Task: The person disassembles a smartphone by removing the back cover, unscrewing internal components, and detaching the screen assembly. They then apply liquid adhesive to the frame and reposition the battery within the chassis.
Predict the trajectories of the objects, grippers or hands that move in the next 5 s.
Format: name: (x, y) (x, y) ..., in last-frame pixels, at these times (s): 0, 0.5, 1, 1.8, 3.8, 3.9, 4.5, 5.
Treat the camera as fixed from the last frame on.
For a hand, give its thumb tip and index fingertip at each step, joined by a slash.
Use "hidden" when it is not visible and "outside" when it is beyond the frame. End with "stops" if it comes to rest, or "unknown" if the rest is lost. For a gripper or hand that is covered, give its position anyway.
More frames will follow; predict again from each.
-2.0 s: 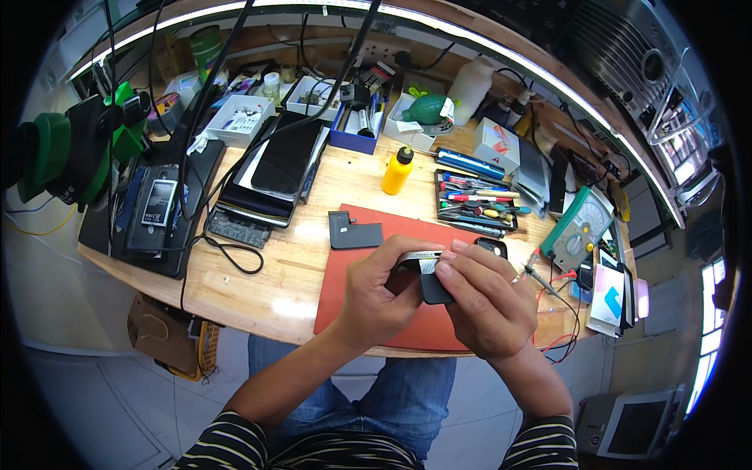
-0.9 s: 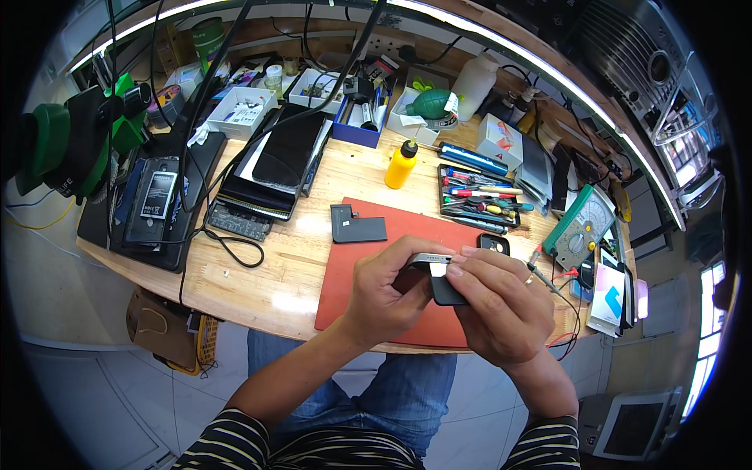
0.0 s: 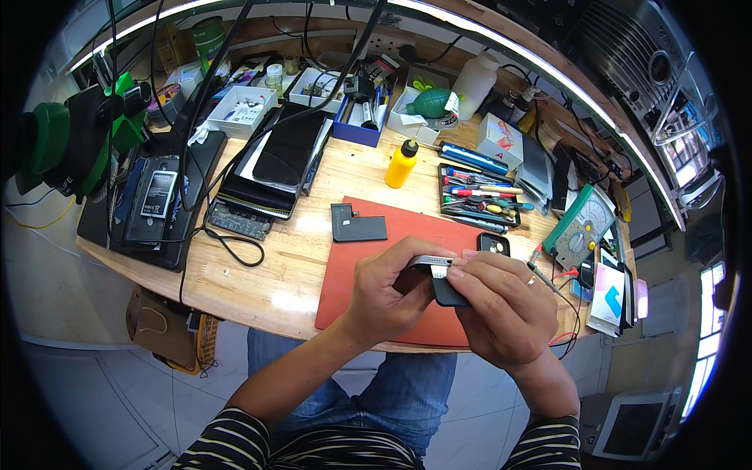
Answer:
smartphone with silver frame: (423, 264) (420, 259) (399, 247) (403, 242) (402, 240) (403, 240) (423, 251) (428, 254)
black pry tool with metal blade: (448, 288) (442, 287) (412, 273) (415, 267) (423, 266) (424, 265) (441, 282) (448, 285)
left hand: (445, 278)/(447, 255) (442, 277)/(444, 251) (412, 259)/(413, 236) (417, 257)/(416, 229) (417, 260)/(417, 231) (418, 261)/(418, 231) (429, 267)/(431, 240) (443, 273)/(438, 244)
right hand: (456, 290)/(453, 269) (448, 295)/(448, 268) (409, 204)/(440, 158) (404, 165)/(411, 153) (432, 283)/(443, 248) (433, 279)/(440, 248) (451, 284)/(450, 259) (451, 292)/(452, 260)

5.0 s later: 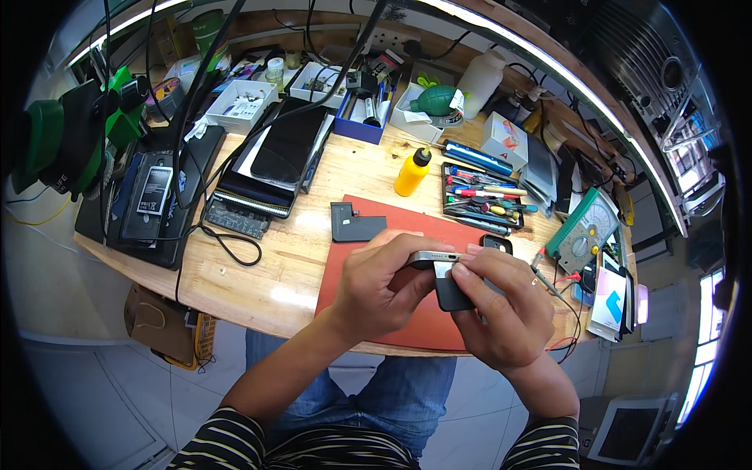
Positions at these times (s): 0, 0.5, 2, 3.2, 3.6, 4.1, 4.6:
smartphone with silver frame: (430, 257) (436, 260) (439, 261) (439, 264) (442, 259) (440, 268) (438, 270)
black pry tool with metal blade: (450, 290) (460, 291) (468, 288) (468, 292) (463, 291) (469, 294) (471, 292)
left hand: (444, 277)/(440, 247) (447, 276)/(442, 246) (456, 275)/(452, 252) (456, 278)/(454, 258) (454, 276)/(458, 252) (460, 289)/(458, 263) (460, 295)/(457, 267)
right hand: (453, 297)/(455, 265) (458, 292)/(463, 262) (465, 292)/(471, 264) (464, 293)/(471, 266) (462, 289)/(467, 260) (466, 294)/(471, 268) (469, 302)/(468, 271)

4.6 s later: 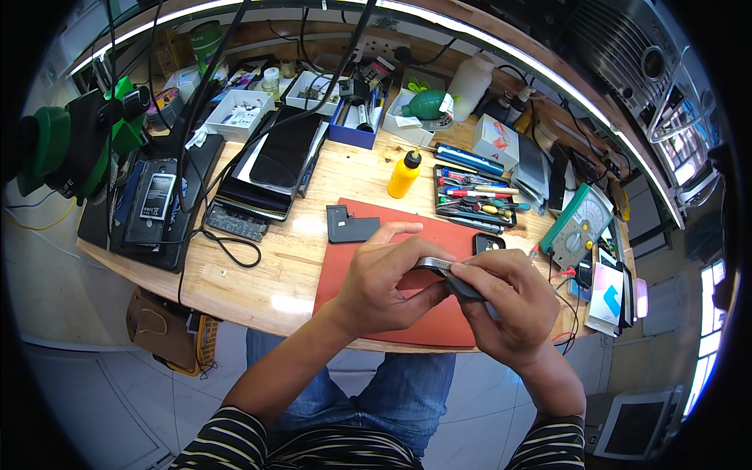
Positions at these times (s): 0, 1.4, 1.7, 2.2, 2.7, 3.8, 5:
smartphone with silver frame: (430, 267) (401, 260) (398, 259) (397, 258) (397, 259) (403, 259) (402, 272)
black pry tool with metal blade: (462, 287) (433, 241) (428, 236) (425, 231) (428, 230) (433, 227) (467, 263)
left hand: (452, 291)/(448, 262) (443, 287)/(390, 219) (441, 290)/(383, 223) (438, 294)/(381, 224) (438, 295)/(381, 221) (434, 295)/(378, 231) (385, 301)/(378, 242)
right hand: (461, 297)/(457, 265) (430, 259)/(428, 248) (424, 255)/(425, 245) (419, 248)/(420, 241) (421, 244)/(420, 237) (428, 243)/(428, 242) (464, 271)/(467, 276)

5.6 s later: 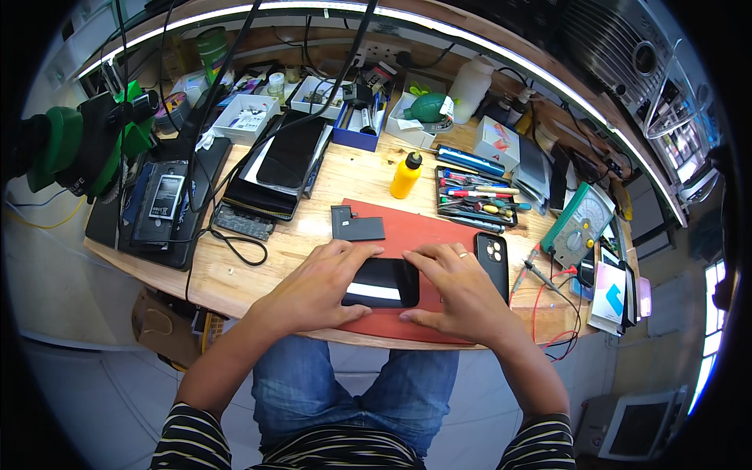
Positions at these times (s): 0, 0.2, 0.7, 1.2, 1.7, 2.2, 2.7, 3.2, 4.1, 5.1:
smartphone with silver frame: (376, 283) (366, 282) (370, 253) (390, 247) (394, 247) (358, 288) (374, 276) (370, 278) (364, 280) (365, 282)
black pry tool with metal blade: hidden hidden hidden hidden hidden (449, 290) (453, 294) (445, 280) (428, 262) (425, 262)
left hand: (364, 313)/(376, 249) (341, 319)/(350, 247) (370, 294)/(358, 188) (389, 295)/(390, 196) (397, 277)/(384, 194) (387, 269)/(392, 254) (372, 300)/(394, 241) (352, 312)/(370, 239) (328, 316)/(351, 232) (327, 320)/(349, 248)
right hand: (406, 316)/(409, 254) (395, 314)/(392, 251) (374, 319)/(377, 239) (378, 313)/(385, 242) (382, 309)/(389, 239) (445, 307)/(453, 277) (447, 307)/(459, 288) (447, 284)/(448, 279) (425, 262)/(435, 272) (425, 262)/(433, 270)

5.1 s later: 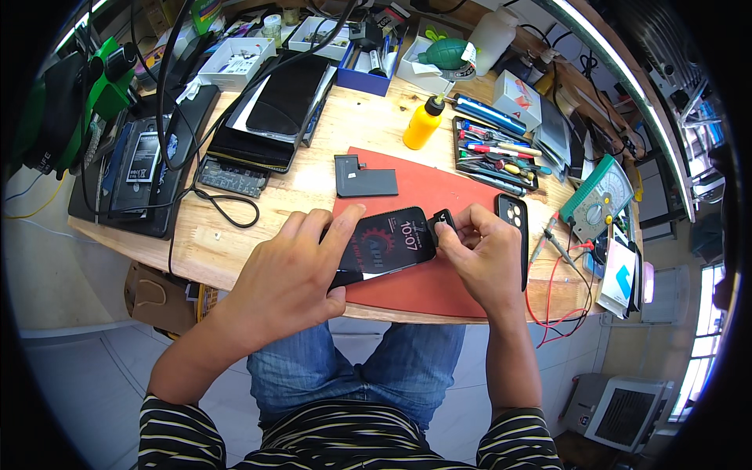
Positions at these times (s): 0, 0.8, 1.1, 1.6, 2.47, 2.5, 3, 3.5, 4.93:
smartphone with silver frame: (374, 246) (374, 247) (373, 248) (373, 248) (375, 247) (375, 247) (375, 245) (395, 243) (391, 244)
left hand: (329, 290)/(356, 206) (332, 287)/(346, 228) (331, 285)/(348, 214) (331, 289)/(345, 216) (334, 288)/(347, 222) (334, 289)/(347, 223) (346, 281)/(360, 199) (382, 271)/(404, 192) (380, 274)/(409, 185)

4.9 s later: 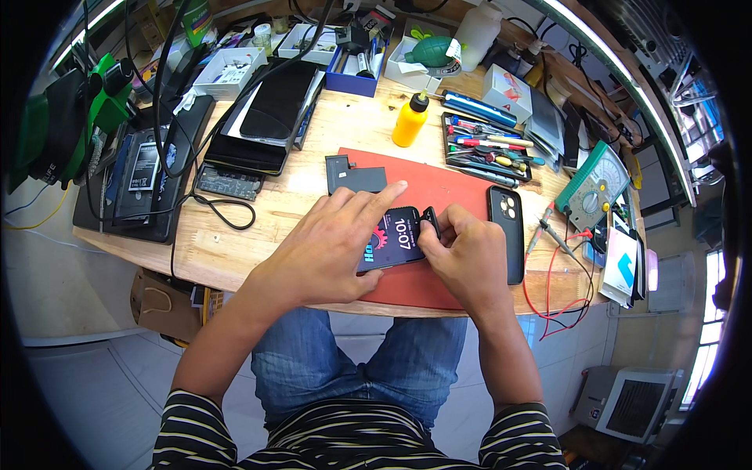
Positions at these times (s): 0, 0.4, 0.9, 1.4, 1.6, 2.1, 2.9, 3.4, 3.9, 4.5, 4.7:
smartphone with silver frame: (383, 240) (384, 239) (371, 242) stops
left hand: (375, 270)/(398, 181) (376, 268)/(402, 182) (348, 281)/(374, 193) (322, 289)/(341, 191) (323, 286)/(345, 195) (322, 288)/(336, 210) (323, 289)/(347, 214) (325, 290)/(345, 218) (325, 290)/(342, 216) (324, 288)/(339, 207) (324, 288)/(339, 207)
right hand: (423, 226)/(440, 234) (425, 226)/(439, 235) (426, 225)/(441, 234) (432, 219)/(441, 236) (432, 220)/(442, 237) (433, 216)/(437, 241) (432, 211)/(436, 236) (428, 225)/(446, 241) (437, 222)/(444, 250) stops

